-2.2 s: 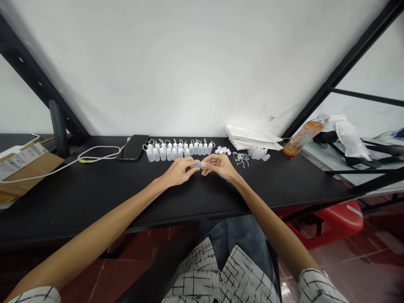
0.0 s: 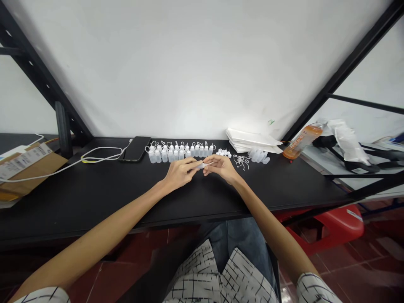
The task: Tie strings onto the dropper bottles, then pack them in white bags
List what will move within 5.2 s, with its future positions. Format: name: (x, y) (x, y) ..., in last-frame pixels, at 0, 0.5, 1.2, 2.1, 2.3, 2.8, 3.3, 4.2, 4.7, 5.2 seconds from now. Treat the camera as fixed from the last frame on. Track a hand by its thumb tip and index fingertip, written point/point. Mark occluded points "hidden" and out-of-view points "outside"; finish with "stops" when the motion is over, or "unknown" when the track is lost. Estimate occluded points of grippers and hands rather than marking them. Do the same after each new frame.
left hand: (199, 167)/(203, 163) (198, 169)/(201, 164) (199, 162)/(197, 170) (193, 159)/(197, 165) (192, 160)/(196, 165) (191, 159)/(194, 164) (192, 160)/(196, 166) (192, 161)/(195, 168) stops
right hand: (205, 168)/(205, 163) (216, 155)/(217, 156) (231, 155)/(230, 152) (203, 161)/(205, 162) (201, 161)/(204, 161) (197, 165)/(196, 163) (198, 163)/(201, 172) (197, 165)/(200, 173) (195, 167)/(197, 173) (194, 168)/(197, 175)

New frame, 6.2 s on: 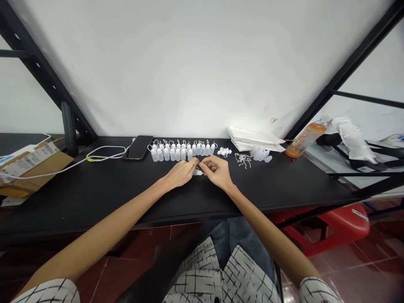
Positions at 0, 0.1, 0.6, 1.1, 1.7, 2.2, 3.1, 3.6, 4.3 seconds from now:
translucent dropper bottle: (198, 172) (198, 173) (199, 171) (197, 165) (197, 163) (197, 164) (196, 164) (200, 160) (194, 157)
white nozzle cap: hidden hidden hidden (202, 162) (202, 161) (202, 161) (201, 162) (205, 157) (195, 152)
left hand: (196, 164)/(198, 167) (196, 165)/(197, 167) (201, 165)/(198, 169) (202, 159)/(200, 165) (201, 157)/(200, 163) (201, 158)/(200, 164) (201, 158)/(198, 165) (200, 158)/(203, 161) (180, 143)/(180, 156)
right hand: (201, 164)/(202, 166) (200, 165)/(200, 166) (204, 162)/(203, 163) (214, 154)/(214, 155) (209, 156)/(209, 157) (209, 156)/(209, 158) (205, 158)/(205, 160) (211, 154)/(210, 155) (199, 149)/(196, 151)

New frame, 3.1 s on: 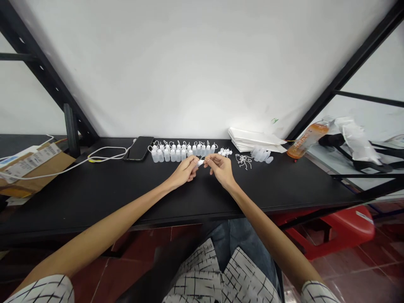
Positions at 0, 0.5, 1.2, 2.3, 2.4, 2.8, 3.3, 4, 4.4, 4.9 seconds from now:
translucent dropper bottle: (196, 165) (200, 161) (194, 158) stops
translucent dropper bottle: (269, 160) (269, 160) (269, 160) (269, 160) (269, 160) (269, 160) (268, 162) (269, 163) (213, 162) (191, 163)
white nozzle cap: (201, 162) (205, 158) (195, 153) stops
left hand: (201, 159)/(198, 165) (200, 159)/(203, 161) (180, 144)/(180, 157) (190, 158)/(184, 169) (191, 159)/(185, 170) (193, 161)/(185, 172) (193, 163)/(184, 175) (194, 164)/(186, 175) (198, 165)/(197, 165) (196, 167)/(196, 164)
right hand: (205, 159)/(205, 160) (211, 155)/(210, 156) (199, 149)/(196, 152) (223, 145)/(218, 144) (239, 145)/(235, 144) (279, 157)/(280, 155) (269, 159)/(272, 159) (265, 158)/(268, 159) (216, 159)/(217, 155) (217, 151)/(218, 155)

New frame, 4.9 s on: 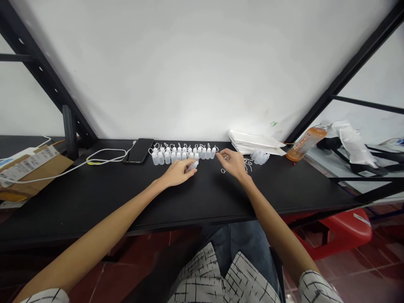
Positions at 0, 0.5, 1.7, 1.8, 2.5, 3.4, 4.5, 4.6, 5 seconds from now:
translucent dropper bottle: (192, 167) (191, 167) (195, 172) (196, 171) (197, 172) (197, 173) (197, 170) stops
white looped string: (223, 171) (221, 170) (202, 165) (203, 165) (203, 169) (203, 171) hidden hidden hidden
left hand: (196, 170)/(196, 166) (196, 168)/(195, 169) (201, 174)/(202, 174) (202, 173)/(203, 171) (202, 173)/(204, 171) (202, 176)/(200, 177) (200, 172)/(203, 172) (199, 172)/(203, 170) (196, 169)/(204, 166)
right hand: (217, 154)/(219, 158) (222, 170)/(224, 172) (203, 168)/(204, 169) (203, 167)/(204, 169) (204, 170)/(202, 168) (203, 173)/(202, 172) (204, 171)/(203, 170) (204, 171)/(203, 170) (206, 169)/(206, 168)

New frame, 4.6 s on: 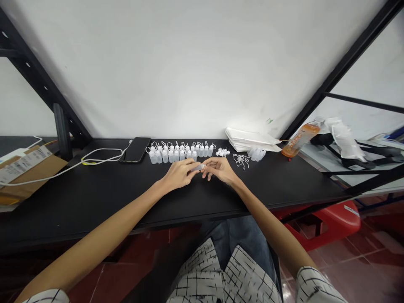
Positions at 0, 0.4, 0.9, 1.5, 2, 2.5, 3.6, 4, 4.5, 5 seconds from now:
white looped string: hidden hidden hidden hidden hidden (207, 164) (198, 179) hidden hidden hidden
white nozzle cap: hidden hidden hidden hidden hidden hidden hidden (203, 159) (197, 165) (197, 167)
left hand: (198, 170)/(202, 167) (195, 166)/(203, 163) (200, 167)/(203, 162) (201, 168)/(203, 164) (198, 168)/(204, 165) (198, 169)/(198, 168) (195, 172)/(188, 173) (193, 170)/(189, 172) (193, 170)/(193, 171) (193, 171)/(194, 171)
right hand: (203, 168)/(202, 167) (205, 166)/(204, 165) (204, 167)/(203, 163) (204, 168)/(201, 165) (204, 167)/(204, 165) (215, 152)/(213, 150) (234, 153)/(229, 152) (206, 160)/(205, 158) (198, 166)/(197, 164) (198, 168)/(196, 167)

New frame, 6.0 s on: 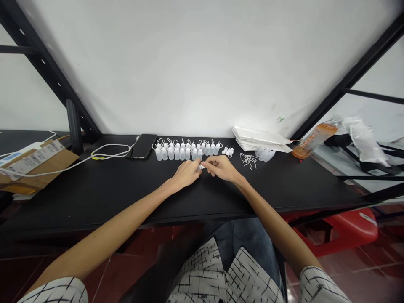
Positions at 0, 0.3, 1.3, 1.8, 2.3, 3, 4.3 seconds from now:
translucent dropper bottle: (199, 167) (199, 167) (199, 169) (199, 166) (201, 168) (200, 168) (192, 159)
white nozzle cap: (202, 167) (202, 165) (203, 168) (204, 165) (203, 165) (202, 166) (195, 156)
left hand: (198, 170)/(199, 169) (199, 169)/(200, 168) (199, 171)/(199, 171) (201, 168)/(198, 172) (202, 168)/(200, 170) (202, 168)/(200, 172) (208, 161)/(203, 166)
right hand: (201, 164)/(206, 171) (203, 162)/(204, 166) (203, 166)/(206, 171) (204, 166)/(205, 167) (203, 164)/(209, 171) (203, 164)/(207, 171) (208, 161)/(207, 161)

